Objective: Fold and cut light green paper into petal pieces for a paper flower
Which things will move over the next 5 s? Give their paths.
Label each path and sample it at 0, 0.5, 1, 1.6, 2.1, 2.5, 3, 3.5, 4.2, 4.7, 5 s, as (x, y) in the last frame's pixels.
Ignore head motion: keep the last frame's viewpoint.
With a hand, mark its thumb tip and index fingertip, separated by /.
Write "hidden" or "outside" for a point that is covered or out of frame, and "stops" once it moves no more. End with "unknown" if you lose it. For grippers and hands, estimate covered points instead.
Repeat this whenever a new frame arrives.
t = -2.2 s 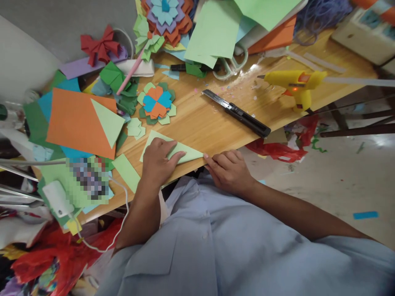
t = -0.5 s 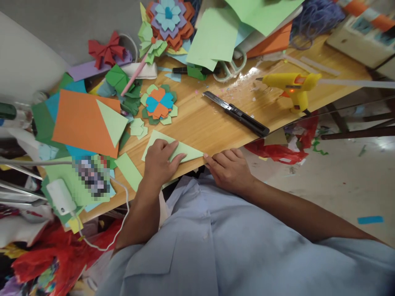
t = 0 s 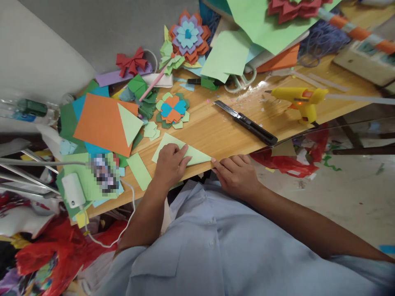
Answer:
left hand: (189, 157)/(187, 147) (192, 160)/(187, 146) (190, 160)/(186, 147) (189, 161)/(189, 151) (183, 154)/(187, 150) (180, 154)/(187, 148) (183, 156)/(190, 152) (197, 160)/(194, 151) (203, 158)/(194, 154) (203, 157)/(194, 153) (199, 157)/(194, 153)

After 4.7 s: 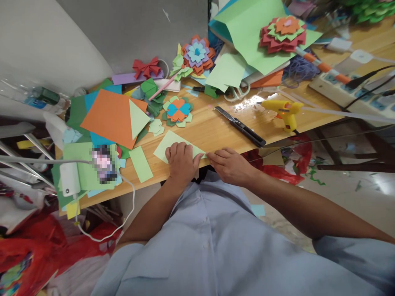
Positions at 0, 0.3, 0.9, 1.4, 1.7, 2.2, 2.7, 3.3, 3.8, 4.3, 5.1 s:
left hand: (202, 154)/(193, 150) (198, 153)/(193, 150) (195, 152)/(194, 154) (195, 157)/(194, 150) (193, 158)/(194, 150) (184, 160)/(191, 150) (170, 162)/(182, 152) (189, 176)/(190, 160) (187, 176)/(190, 161) (182, 177)/(184, 161) (173, 179)/(175, 164)
right hand: (214, 166)/(207, 163) (214, 165)/(208, 163) (212, 166)/(210, 165) (212, 166)/(210, 163) (213, 166)/(209, 164) (214, 166)/(208, 164) (214, 165)/(208, 164) (215, 165)/(207, 163) (192, 177)/(185, 163) (214, 170)/(207, 157) (181, 178)/(175, 164)

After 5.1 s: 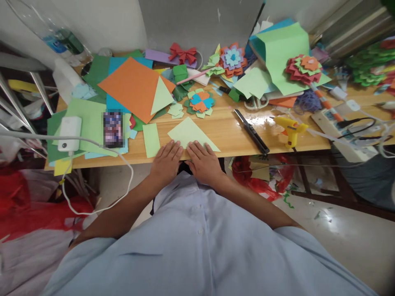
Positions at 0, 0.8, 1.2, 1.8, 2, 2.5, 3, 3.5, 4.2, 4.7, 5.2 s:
folded light green paper: (191, 136) (190, 136) (190, 136) (194, 146) (193, 149) (207, 139) (189, 139) (198, 141) stops
light green paper strip: (151, 140) (151, 140) (151, 140) (151, 140) (151, 140) (156, 144) (158, 146) (184, 143) (183, 141) (183, 138) (184, 137)
left hand: (179, 161)/(184, 148) (180, 161)/(184, 148) (181, 161)/(184, 148) (183, 161)/(184, 153) (184, 159)/(188, 152) (164, 164)/(160, 152) (155, 157)/(160, 146) (184, 159)/(190, 152) (190, 157)/(186, 137) (193, 154)/(190, 136) (195, 153)/(191, 133)
right hand: (187, 162)/(185, 148) (185, 161)/(183, 148) (215, 163)/(214, 152) (217, 162)/(208, 154) (214, 163)/(207, 160) (215, 160)/(209, 153) (189, 161)/(188, 147) (197, 164)/(195, 150) (205, 158)/(201, 149) stops

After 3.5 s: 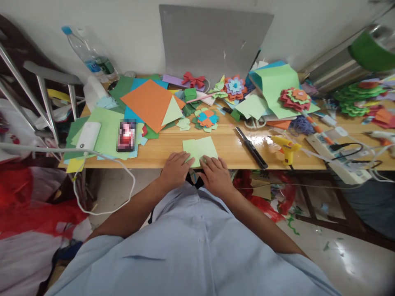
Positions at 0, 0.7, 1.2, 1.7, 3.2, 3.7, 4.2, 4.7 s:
left hand: (188, 167)/(194, 161) (194, 166)/(192, 148) (197, 164)/(195, 147) (198, 163)/(196, 145) stops
right hand: (200, 173)/(199, 160) (208, 168)/(205, 160) stops

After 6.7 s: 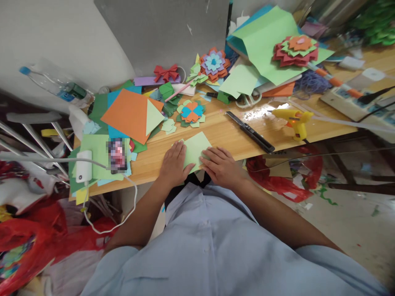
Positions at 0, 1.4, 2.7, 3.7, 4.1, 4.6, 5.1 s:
black utility knife: (251, 132) (234, 140) (200, 156) (193, 155) stops
right hand: (205, 168)/(198, 160) (233, 147)/(231, 149) (200, 164)/(199, 147) (196, 163)/(194, 147) stops

